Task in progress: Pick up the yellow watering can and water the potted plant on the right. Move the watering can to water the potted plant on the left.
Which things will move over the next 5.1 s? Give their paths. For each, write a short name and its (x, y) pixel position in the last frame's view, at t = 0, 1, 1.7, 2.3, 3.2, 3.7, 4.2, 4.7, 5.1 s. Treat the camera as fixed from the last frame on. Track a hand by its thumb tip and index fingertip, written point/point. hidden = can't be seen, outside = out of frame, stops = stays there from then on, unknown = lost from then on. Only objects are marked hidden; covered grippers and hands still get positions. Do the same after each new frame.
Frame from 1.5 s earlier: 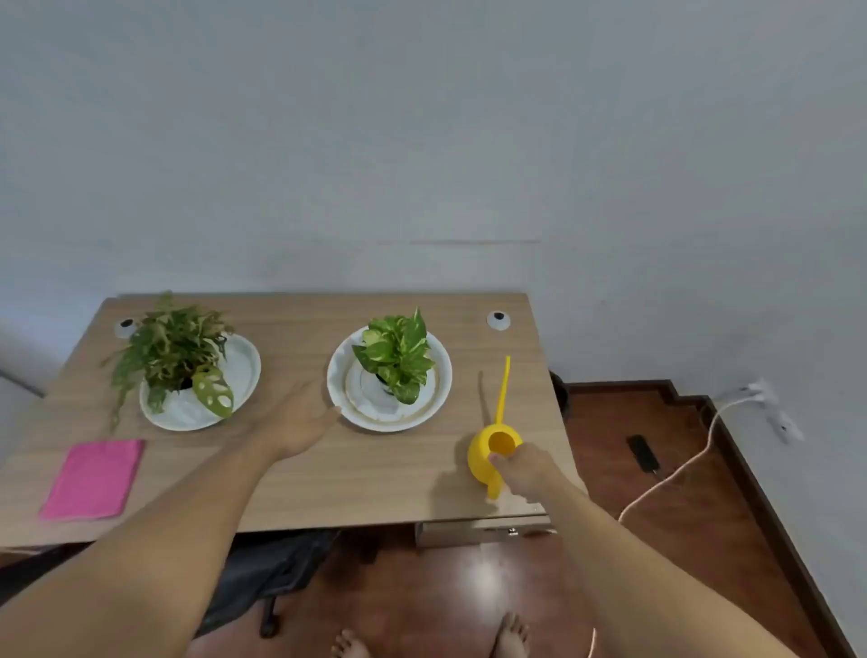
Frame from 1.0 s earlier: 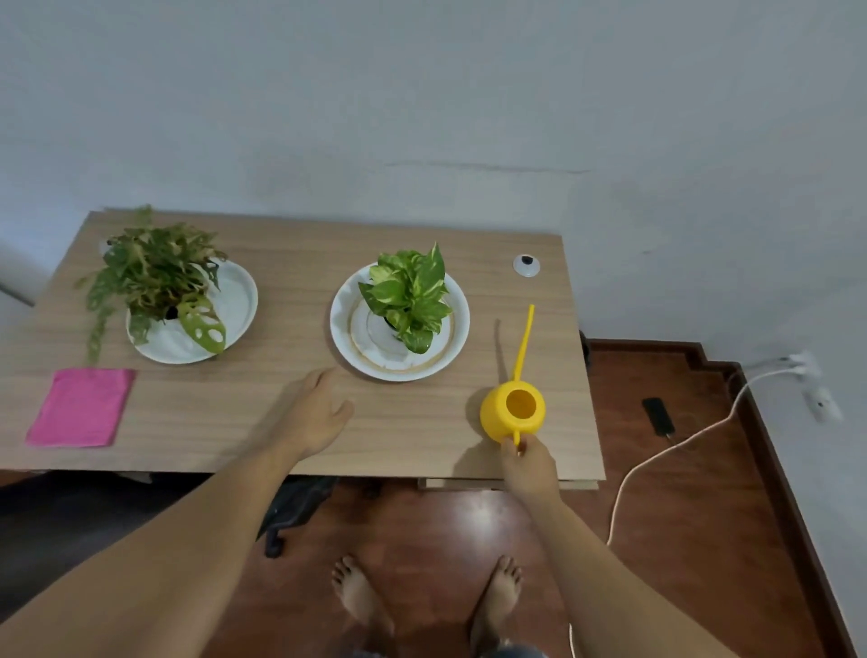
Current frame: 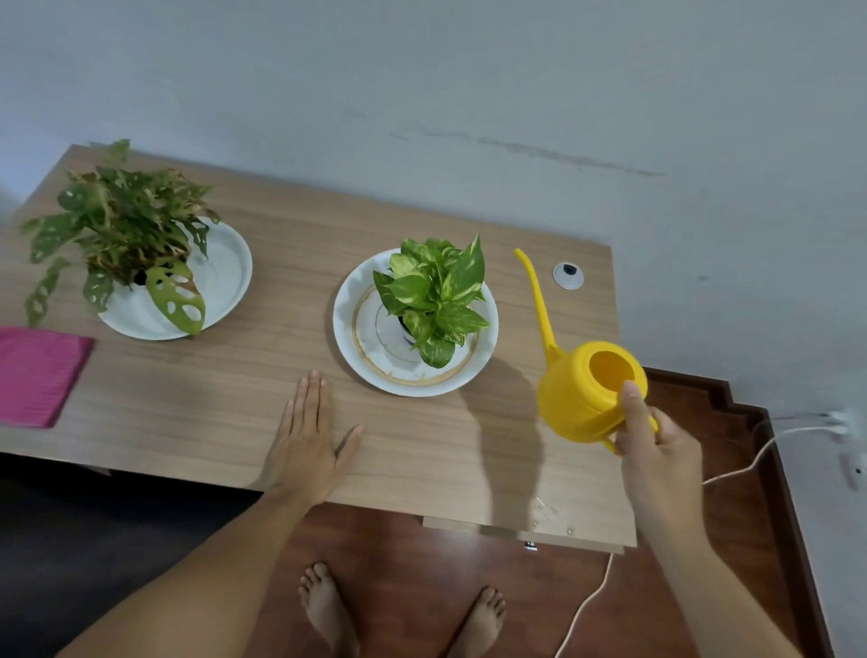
yellow watering can: (589, 392) (626, 346) (676, 395) (644, 335) (592, 436) (533, 392) (494, 367) (300, 295) (222, 230)
left hand: (356, 428)/(319, 384) (345, 418)/(315, 372) (346, 417)/(315, 372) (346, 417)/(316, 372) (339, 420)/(315, 373) (333, 420)/(317, 370) (307, 416)/(297, 371) (169, 412)/(161, 369) (162, 414)/(157, 369)
right hand: (628, 385)/(628, 448) (668, 285)/(731, 375) (734, 338)/(778, 424) (691, 272)/(744, 368) (674, 410)/(643, 466) (603, 385)/(579, 454) (561, 354)/(540, 427) (331, 237)/(352, 340) (199, 136)/(302, 256)

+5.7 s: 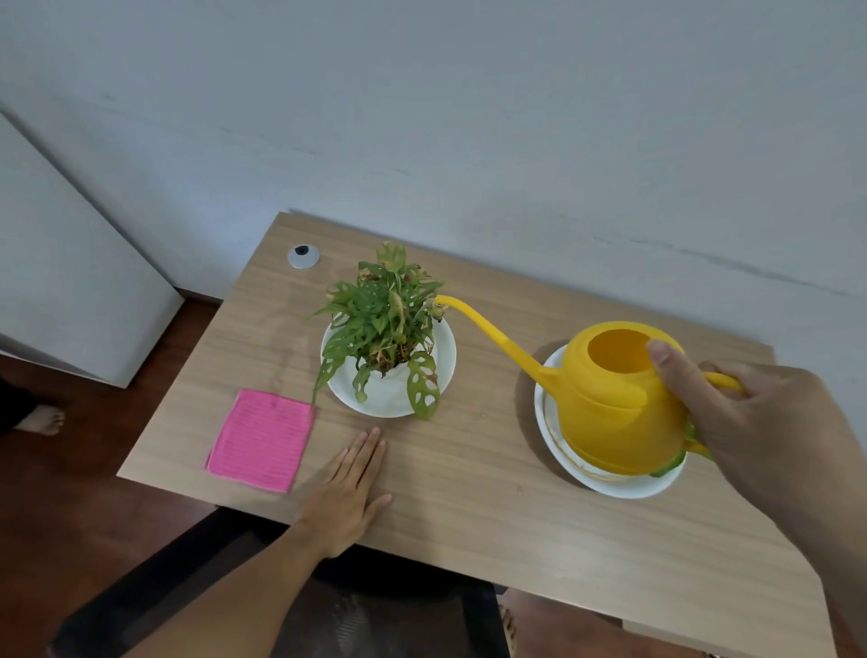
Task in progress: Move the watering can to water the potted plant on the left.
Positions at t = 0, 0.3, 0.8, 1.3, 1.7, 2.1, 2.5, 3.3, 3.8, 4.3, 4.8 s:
yellow watering can: (623, 400) (658, 429) (691, 417) (609, 372) (650, 370) (655, 382) (660, 395) (582, 393) (568, 357) (526, 405) (553, 444)
left hand: (387, 492)/(375, 441) (387, 490)/(375, 440) (388, 491)/(376, 443) (388, 490)/(376, 439) (388, 490)/(377, 439) (387, 489)/(377, 440) (389, 490)/(378, 439) (387, 489)/(376, 439) (387, 488)/(375, 438) (376, 490)/(377, 436) (487, 476)/(497, 428)
right hand: (664, 351)/(716, 427) (704, 375)/(749, 460) (750, 363)/(784, 447) (636, 314)/(693, 401) (690, 298)/(718, 380) unknown

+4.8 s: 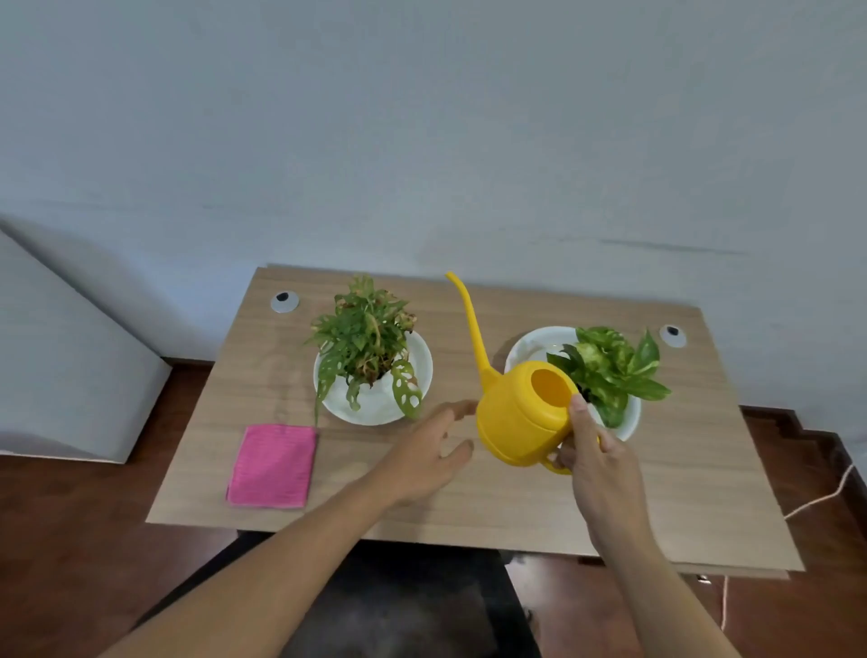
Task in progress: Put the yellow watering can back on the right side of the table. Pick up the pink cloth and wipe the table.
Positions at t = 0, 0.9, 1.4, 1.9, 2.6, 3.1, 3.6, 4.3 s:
yellow watering can: (524, 414) (671, 476) (669, 490) (674, 491) (697, 494) stops
left hand: (469, 441)/(472, 404) (746, 529)/(703, 445) (729, 533)/(706, 461) (736, 524)/(702, 450) (498, 496)/(484, 448) (276, 473)/(271, 446) (252, 461)/(242, 464) (226, 455)/(220, 424)
right hand: (579, 397)/(561, 457) (766, 497)/(775, 543) (747, 516)/(762, 503) (753, 511)/(761, 487) (586, 478)/(600, 446) (395, 461)/(416, 436) (304, 464)/(328, 455) (241, 464)/(250, 426)

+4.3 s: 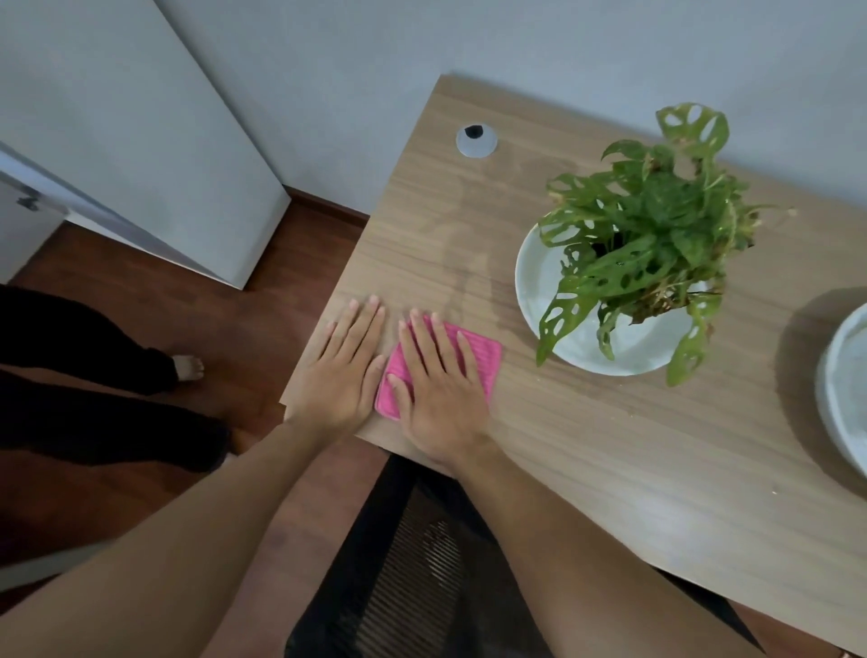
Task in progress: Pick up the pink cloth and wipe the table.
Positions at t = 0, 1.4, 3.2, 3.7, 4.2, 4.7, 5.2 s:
folded pink cloth: (440, 376) (547, 429) (723, 429) (686, 431) (686, 431) (690, 422) (736, 365)
left hand: (379, 353)/(374, 307) (402, 355)/(394, 303) (572, 415)/(540, 354) (527, 328)/(505, 313) (520, 308)/(508, 309) (530, 379)/(503, 332) (558, 398)/(525, 346)
right hand: (397, 371)/(413, 320) (509, 439)/(515, 376) (688, 443)/(710, 387) (744, 355)/(743, 337) (693, 322)/(674, 322) (655, 399)/(683, 357) (704, 350)/(740, 316)

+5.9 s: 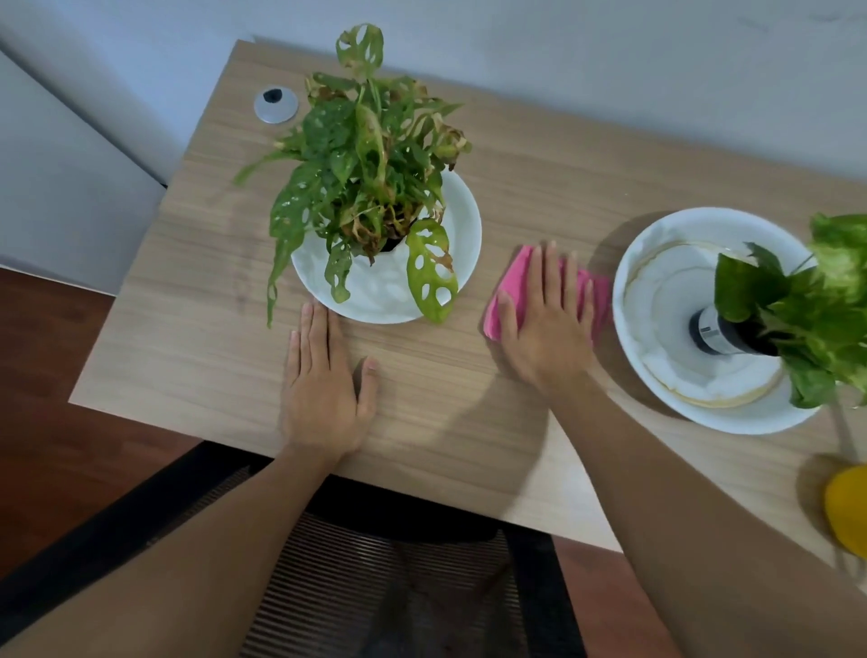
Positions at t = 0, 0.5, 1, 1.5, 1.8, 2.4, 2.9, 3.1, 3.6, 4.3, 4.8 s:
folded pink cloth: (547, 298) (580, 416) (539, 290) (539, 267) (546, 297) (595, 416) (537, 352) (484, 376) (326, 378) (221, 309) (200, 302)
left hand: (362, 358)/(322, 310) (367, 367)/(334, 317) (418, 400)/(405, 340) (420, 398)/(407, 337) (419, 398)/(405, 338) (422, 400)/(411, 340) (257, 348)/(267, 328) (229, 331)/(224, 279) (225, 332)/(208, 277) (152, 324)/(144, 277) (197, 320)/(173, 270)
right hand: (509, 293)/(543, 250) (541, 411)/(574, 354) (502, 284)/(527, 239) (502, 260)/(529, 217) (511, 292)/(538, 246) (550, 412)/(566, 352) (504, 358)/(529, 308) (452, 383)/(468, 329) (301, 401)/(296, 345) (217, 339)/(225, 283) (249, 303)/(260, 266)

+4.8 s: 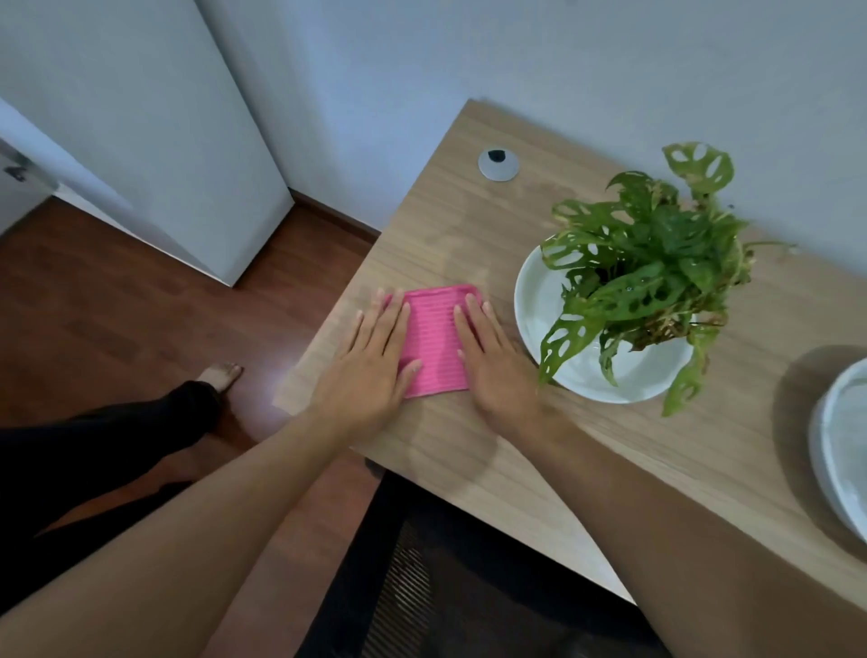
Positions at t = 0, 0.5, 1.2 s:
folded pink cloth: (433, 341) (411, 364) (432, 375)
left hand: (419, 355)/(402, 301) (387, 376)/(392, 311) (579, 471)/(592, 410)
right hand: (461, 347)/(465, 311) (423, 400)/(453, 356) (650, 501)/(666, 457)

